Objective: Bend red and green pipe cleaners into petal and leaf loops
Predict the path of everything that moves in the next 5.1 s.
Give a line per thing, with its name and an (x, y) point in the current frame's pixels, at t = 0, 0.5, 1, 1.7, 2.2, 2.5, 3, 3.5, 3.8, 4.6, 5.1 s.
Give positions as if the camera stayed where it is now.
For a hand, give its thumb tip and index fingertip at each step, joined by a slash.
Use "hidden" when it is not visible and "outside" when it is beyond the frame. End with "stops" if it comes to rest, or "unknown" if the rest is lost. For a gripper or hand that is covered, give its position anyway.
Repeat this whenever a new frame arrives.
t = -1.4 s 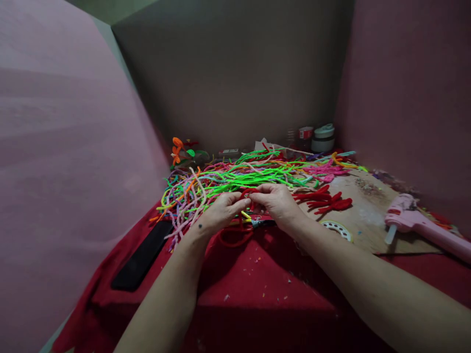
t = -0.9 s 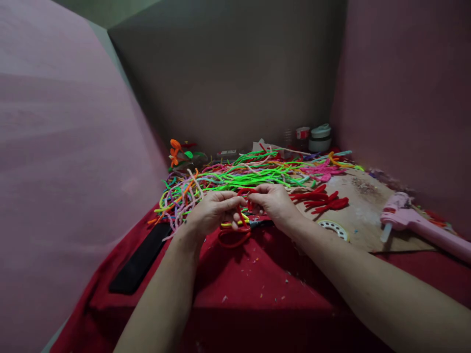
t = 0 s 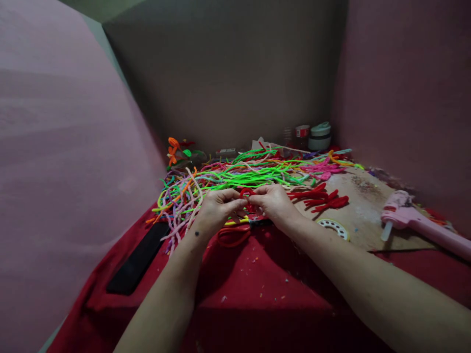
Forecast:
red pipe cleaner: (246, 194) (247, 195) (244, 193) (250, 190) (251, 189) (250, 189) (249, 194) (243, 183) (244, 181) (244, 187) (246, 186)
left hand: (249, 202)/(245, 205) (247, 198)/(247, 208) (254, 212)/(252, 199) (252, 214)/(249, 214) (250, 197)/(248, 197) (248, 196)/(244, 200) (248, 199)/(245, 202) (240, 192)/(237, 194) (244, 194)/(243, 193) (243, 198)/(246, 194) (248, 196)/(248, 191)
right hand: (249, 200)/(250, 204) (246, 199)/(250, 202) (244, 194)/(247, 195) (255, 190)/(264, 191) (251, 192)/(256, 191) (250, 193)/(255, 194) (250, 190)/(250, 196) (247, 190)/(251, 194) (249, 183)/(253, 189) (246, 195)/(248, 202) (248, 190)/(247, 198)

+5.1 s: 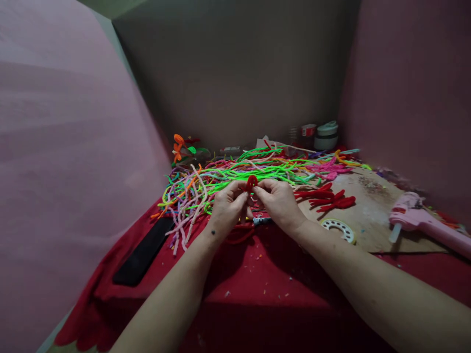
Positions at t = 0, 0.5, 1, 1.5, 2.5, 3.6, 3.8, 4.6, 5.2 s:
red pipe cleaner: (252, 183) (255, 184) (254, 185) (253, 187) (247, 193) (249, 201) (249, 201) (251, 202) (245, 201)
left hand: (254, 194)/(254, 189) (254, 192)/(251, 187) (254, 191)/(250, 191) (254, 195)/(249, 200) (249, 194)/(248, 196) (246, 201)/(251, 199) (251, 197)/(251, 199) (252, 198)/(246, 205) (246, 194)/(242, 201)
right hand: (254, 188)/(252, 196) (254, 186)/(255, 186) (251, 190)/(249, 196) (252, 192)/(253, 196) (249, 199)/(251, 210) (249, 207)/(246, 211) (249, 205)/(246, 210) (253, 207)/(248, 208) (250, 206)/(251, 211)

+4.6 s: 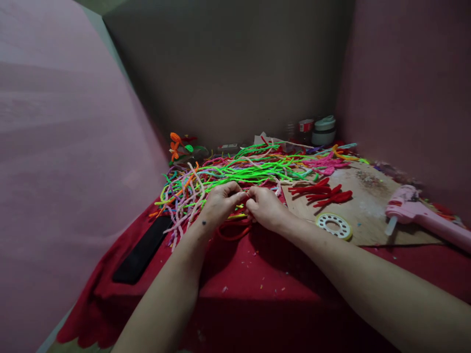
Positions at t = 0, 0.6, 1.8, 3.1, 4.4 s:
red pipe cleaner: (247, 198) (241, 198) (235, 205) (249, 190) (249, 188)
left hand: (248, 194)/(242, 201) (241, 191)/(237, 198) (241, 199)/(234, 203) (249, 188)/(246, 192) (250, 190)/(250, 194)
right hand: (249, 203)/(244, 205) (245, 202)/(247, 207) (231, 208)/(237, 217) (246, 195)/(256, 202) (248, 192)/(250, 198)

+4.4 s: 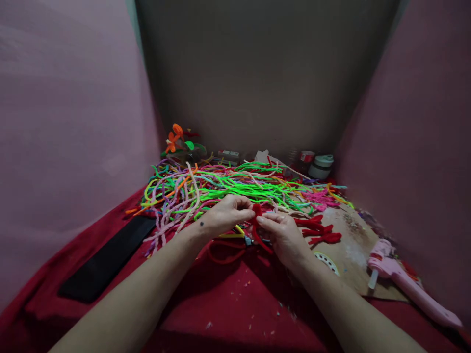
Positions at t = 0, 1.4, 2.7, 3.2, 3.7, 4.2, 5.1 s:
red pipe cleaner: (257, 214) (270, 208) (264, 212) (266, 212) (264, 211) (268, 207) (267, 207)
left hand: (256, 216)/(255, 219) (278, 223)/(267, 237) (272, 218)/(268, 221) (269, 218)/(263, 219) (264, 214)/(261, 217) (266, 215)/(261, 217) (269, 217)/(265, 216)
right hand: (256, 219)/(256, 224) (268, 211)/(270, 213) (268, 207)/(270, 210) (273, 205)/(273, 211) (270, 206)/(268, 210) (267, 209)/(267, 210) (264, 213)/(265, 215)

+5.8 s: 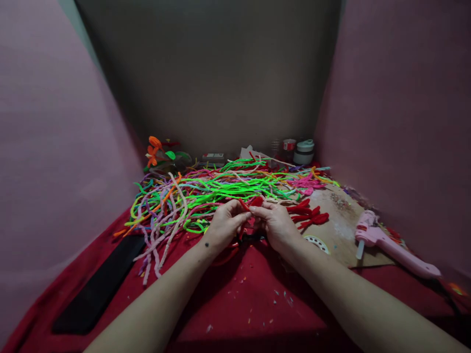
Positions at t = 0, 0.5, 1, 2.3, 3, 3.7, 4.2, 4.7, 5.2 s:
left hand: (255, 214)/(250, 215) (252, 212)/(246, 221) (249, 210)/(245, 214) (246, 208)/(243, 212) (250, 209)/(245, 211) (244, 216)/(250, 215) (247, 216)/(242, 223) (249, 210)/(253, 219) (251, 213)/(250, 223)
right hand: (248, 209)/(252, 211) (255, 200)/(255, 209) (256, 199)/(256, 209) (257, 196)/(256, 203) (251, 204)/(250, 208) (249, 209)/(251, 214) (252, 211)/(249, 217) (251, 211)/(250, 216) (249, 206)/(252, 212)

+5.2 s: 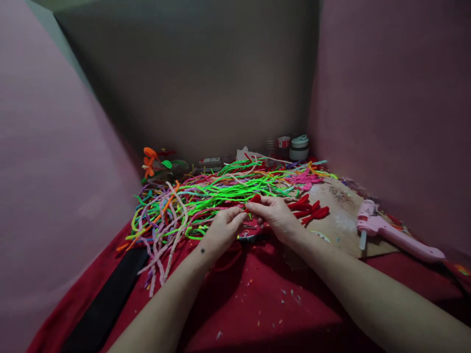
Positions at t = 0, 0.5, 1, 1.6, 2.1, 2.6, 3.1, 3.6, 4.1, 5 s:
red pipe cleaner: (252, 202) (255, 206) (258, 201) (258, 207) (260, 207) (253, 215) (250, 223) (260, 200) (281, 183) (291, 197)
left hand: (251, 214)/(250, 224) (248, 218)/(249, 222) (251, 217)/(250, 229) (259, 221)/(251, 231) (258, 221)/(254, 232) (250, 203)/(245, 199) (251, 204)/(247, 210) (260, 214)/(253, 215) (272, 193)/(265, 200) (285, 203)/(279, 201)
right hand: (248, 207)/(252, 213) (254, 202)/(259, 207) (253, 203)/(258, 209) (256, 196)/(254, 197) (262, 191)/(258, 197) (247, 211)/(245, 208) (242, 219)/(243, 228) (256, 197)/(251, 199) (240, 229)/(241, 231) unknown

